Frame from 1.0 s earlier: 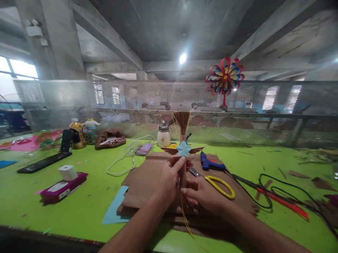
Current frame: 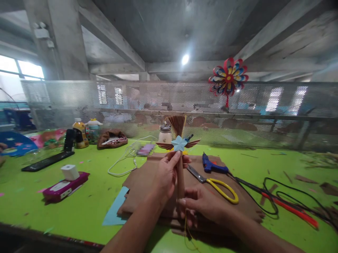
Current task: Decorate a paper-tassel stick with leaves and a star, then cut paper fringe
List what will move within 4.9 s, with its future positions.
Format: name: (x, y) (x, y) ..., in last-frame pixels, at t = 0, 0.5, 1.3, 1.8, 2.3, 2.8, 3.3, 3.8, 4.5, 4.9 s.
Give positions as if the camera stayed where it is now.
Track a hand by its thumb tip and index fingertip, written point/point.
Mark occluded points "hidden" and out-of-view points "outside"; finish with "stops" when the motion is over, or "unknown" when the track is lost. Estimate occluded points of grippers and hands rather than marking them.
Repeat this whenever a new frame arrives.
brown paper-tassel stick with blue star and leaves: (180, 159) (183, 156) (167, 154) (181, 156) (184, 158) (181, 157) (182, 157) (177, 156) (177, 158) (174, 154)
left hand: (181, 153)/(182, 153) (185, 156)/(187, 156) (169, 149)/(170, 150) (183, 155)/(187, 157) (184, 157)/(189, 156) (184, 156)/(186, 157) (183, 156)/(184, 157) (179, 157)/(179, 156) (179, 156)/(179, 156) (176, 154)/(176, 155)
right hand: (179, 204)/(180, 208) (182, 206)/(182, 205) (187, 188)/(183, 196) (190, 178)/(186, 176) (193, 179)/(191, 183) (190, 182)/(192, 189) (188, 195)/(187, 194) (188, 212)/(187, 213) (190, 223)/(191, 224) (207, 246)/(198, 247)

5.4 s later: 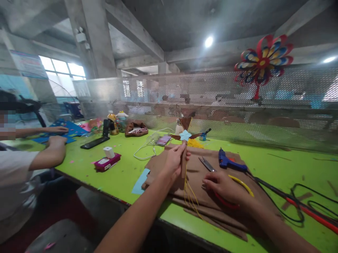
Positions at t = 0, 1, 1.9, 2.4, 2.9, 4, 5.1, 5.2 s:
brown paper-tassel stick with blue star and leaves: (184, 145) (145, 130) (221, 134) (263, 139) (263, 149) (266, 155) stops
blue hot glue gun: (229, 162) (229, 162) (229, 162) (229, 162) (229, 162) (229, 161) (260, 169) (261, 171)
left hand: (186, 143)/(187, 146) (146, 129)/(146, 129) (227, 143)/(219, 137) (213, 178)/(212, 181) (214, 185)/(211, 185) (196, 186)/(197, 184) (197, 188)/(198, 188) (197, 189)/(198, 188)
right hand: (204, 181)/(206, 188) (205, 183)/(204, 187) (220, 153)/(220, 160) (263, 147)/(262, 148) (262, 149)/(265, 152) (235, 165)/(234, 163) (273, 175)/(272, 172) (272, 169)/(271, 168)

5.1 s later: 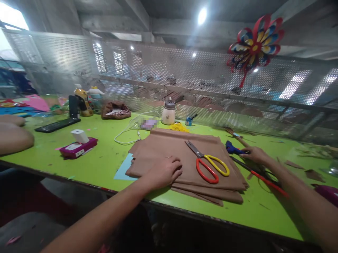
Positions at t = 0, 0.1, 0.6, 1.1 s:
left hand: (183, 171)/(183, 170) (182, 171)/(182, 171) (134, 143)/(134, 146) (136, 146)/(132, 150)
right hand: (241, 155)/(241, 153) (242, 150)/(241, 149) (187, 177)/(185, 173) (189, 177)/(187, 172)

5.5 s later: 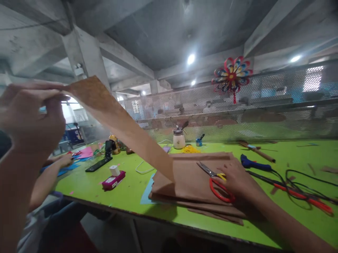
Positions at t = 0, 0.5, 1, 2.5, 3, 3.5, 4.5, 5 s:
long brown paper strip: hidden (217, 191) (218, 198) (211, 231) (210, 211) (207, 208) (213, 209) (214, 206)
right hand: (214, 176)/(217, 172) (206, 169)/(196, 168) (208, 167)/(203, 167) (208, 165)/(206, 160) (205, 166)/(203, 161) (207, 165)/(204, 163) (208, 166)/(206, 165) unknown

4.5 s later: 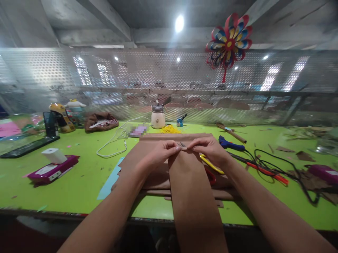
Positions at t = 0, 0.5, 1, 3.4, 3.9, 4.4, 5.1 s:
long brown paper strip: (194, 200) (196, 198) (199, 199) (214, 211) (197, 207) (196, 204) (198, 197)
left hand: (184, 148)/(179, 155) (186, 149)/(179, 157) (184, 150)/(182, 160) (188, 154)/(187, 156) (180, 144)/(181, 147) (185, 150)/(187, 146) (183, 147)/(181, 145)

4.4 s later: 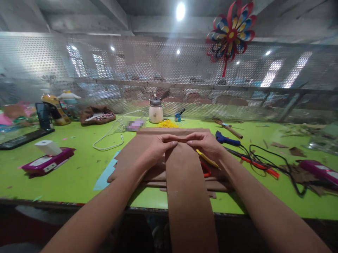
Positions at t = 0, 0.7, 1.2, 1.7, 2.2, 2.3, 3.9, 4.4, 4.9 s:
long brown paper strip: (189, 195) (191, 188) (192, 190) (193, 192) (199, 193) (199, 193) (207, 190) stops
left hand: (181, 144)/(182, 140) (178, 141)/(176, 139) (177, 144)/(181, 139) (180, 143)/(176, 152) (179, 145)/(177, 151) (179, 143)/(178, 151) (183, 146)/(182, 154) (185, 147)/(186, 153) (185, 148)/(186, 155)
right hand: (188, 145)/(185, 140) (193, 140)/(191, 135) (188, 143)/(186, 141) unknown

